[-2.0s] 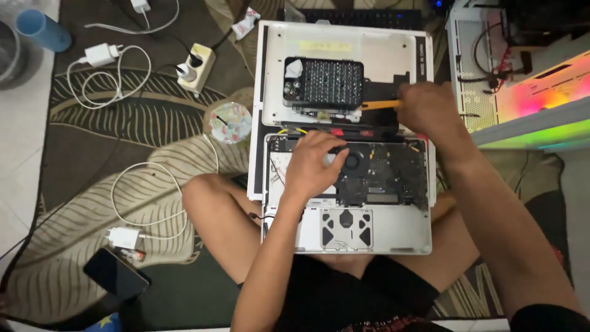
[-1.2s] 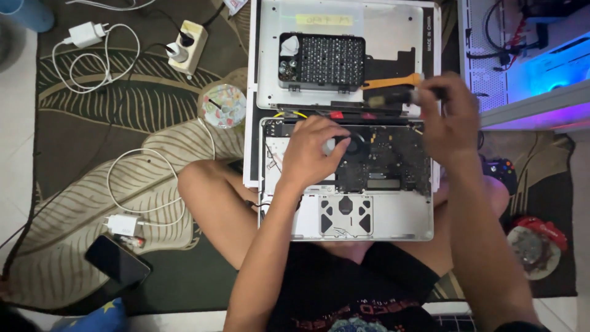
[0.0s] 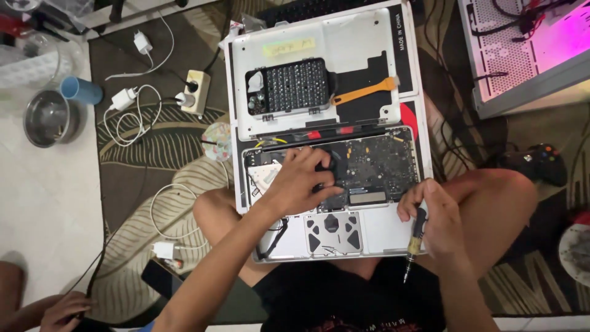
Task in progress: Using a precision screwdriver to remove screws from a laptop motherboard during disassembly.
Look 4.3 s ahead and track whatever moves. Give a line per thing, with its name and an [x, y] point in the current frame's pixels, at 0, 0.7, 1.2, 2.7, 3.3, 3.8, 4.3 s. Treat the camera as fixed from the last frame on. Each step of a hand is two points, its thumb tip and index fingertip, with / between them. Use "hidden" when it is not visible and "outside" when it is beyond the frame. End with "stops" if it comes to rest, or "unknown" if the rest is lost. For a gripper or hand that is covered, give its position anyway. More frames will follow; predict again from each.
precision screwdriver: [417, 237] [414, 235] [409, 239] [397, 245] [436, 203] [412, 136] [412, 136]
left hand: [340, 193]/[323, 188] [326, 199]/[329, 194] [327, 207]/[319, 199] [330, 216]/[326, 216] [355, 202]/[350, 199] [399, 151]/[394, 136] [398, 149]/[400, 134]
right hand: [431, 180]/[416, 201] [428, 185]/[415, 203] [425, 187]/[411, 206] [421, 190]/[406, 208] [490, 146]/[477, 157] [406, 136]/[409, 136] [410, 134]/[410, 135]

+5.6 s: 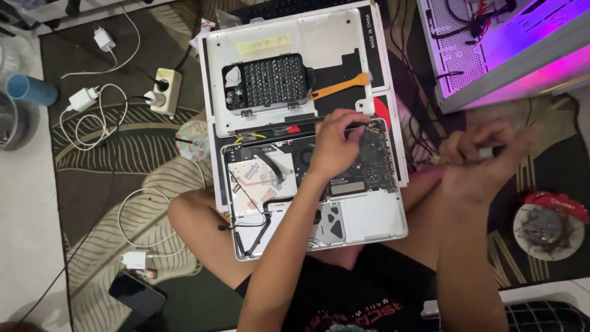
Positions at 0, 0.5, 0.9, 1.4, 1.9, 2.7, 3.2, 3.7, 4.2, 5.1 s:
precision screwdriver: [466, 156] [407, 133] [396, 124] [393, 122] [393, 123] [385, 117] [389, 121] [382, 113] [392, 115] [381, 175]
left hand: [359, 133]/[369, 123] [322, 150]/[320, 135] [322, 149]/[320, 135] [323, 149]/[321, 135] [326, 148]/[323, 137] [327, 148]/[326, 136] [325, 149]/[323, 136] [325, 149]/[322, 137] [324, 149]/[323, 137] [366, 196]/[366, 190]
right hand: [540, 137]/[485, 147] [453, 104]/[439, 125] [441, 91]/[428, 114] [432, 90]/[422, 112] [428, 85]/[424, 109] [399, 86]/[404, 101] [393, 90]/[421, 97] [380, 116]/[398, 95] [407, 105]/[413, 92] [405, 147]/[391, 162]

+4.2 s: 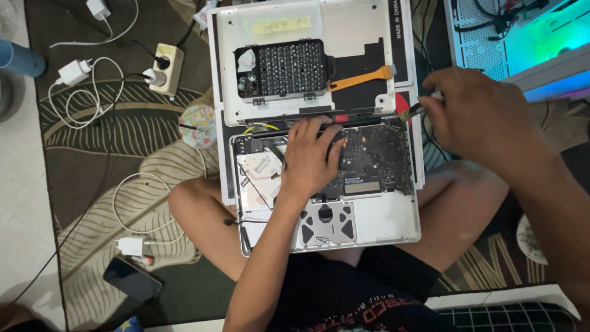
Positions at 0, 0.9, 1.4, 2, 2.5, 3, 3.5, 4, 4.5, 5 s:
precision screwdriver: [415, 110] [405, 173] [394, 184] [418, 137] [393, 121] [387, 123] [383, 122] [374, 120] [371, 119] [376, 116]
left hand: [339, 141]/[338, 129] [396, 195]/[397, 189] [406, 216]/[404, 213] [359, 153]/[350, 125] [362, 148]/[356, 130] stops
right hand: [432, 100]/[439, 86] [426, 144]/[411, 158] [394, 158]/[385, 171] [461, 121]/[454, 126] [413, 108]/[420, 114] [400, 106]/[409, 111] [394, 106]/[406, 110] [383, 107]/[394, 102] [376, 101]/[398, 102] [385, 101]/[402, 107]

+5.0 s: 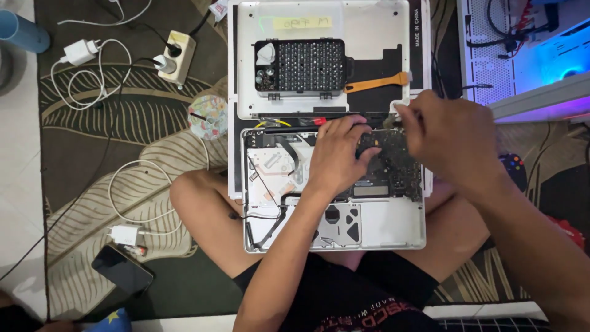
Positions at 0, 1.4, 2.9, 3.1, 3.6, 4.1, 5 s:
precision screwdriver: [395, 118] [395, 121] [416, 109] [421, 111] [423, 109] [423, 113] [420, 114]
left hand: [375, 151]/[368, 133] [374, 152]/[369, 131] [375, 133]/[375, 118] [375, 130]/[378, 127] [377, 125]/[376, 120] [378, 134]/[382, 128] [380, 147]/[367, 105]
right hand: [405, 104]/[421, 111] [399, 99]/[416, 106] [436, 79]/[450, 91] [439, 81]/[453, 93] [446, 82]/[459, 92] [449, 82]/[461, 95] [442, 90]/[452, 95]

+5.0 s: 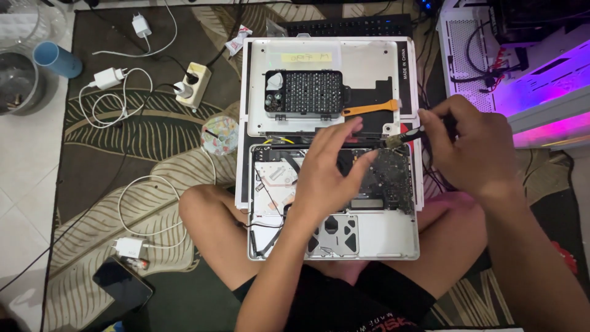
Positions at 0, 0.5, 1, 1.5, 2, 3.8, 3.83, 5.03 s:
precision screwdriver: [408, 136] [410, 136] [408, 140] [392, 141] [390, 141] [388, 142] [388, 142] [382, 139]
right hand: [426, 116]/[435, 120] [425, 114]/[435, 121] [420, 118]/[432, 125] [405, 127]/[415, 131] [403, 124]/[412, 129] [397, 123]/[410, 127] [396, 123]/[410, 127] [390, 139]/[389, 125]

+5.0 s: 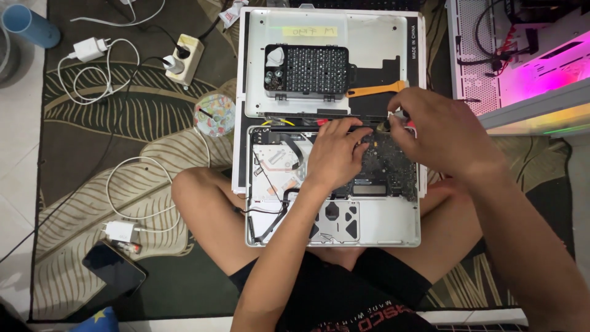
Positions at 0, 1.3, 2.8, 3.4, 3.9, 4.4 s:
right hand: [397, 122]/[397, 106] [394, 118]/[405, 108] [408, 110]/[415, 108] [403, 111]/[413, 110] [404, 112]/[412, 109] [408, 113]/[415, 111]

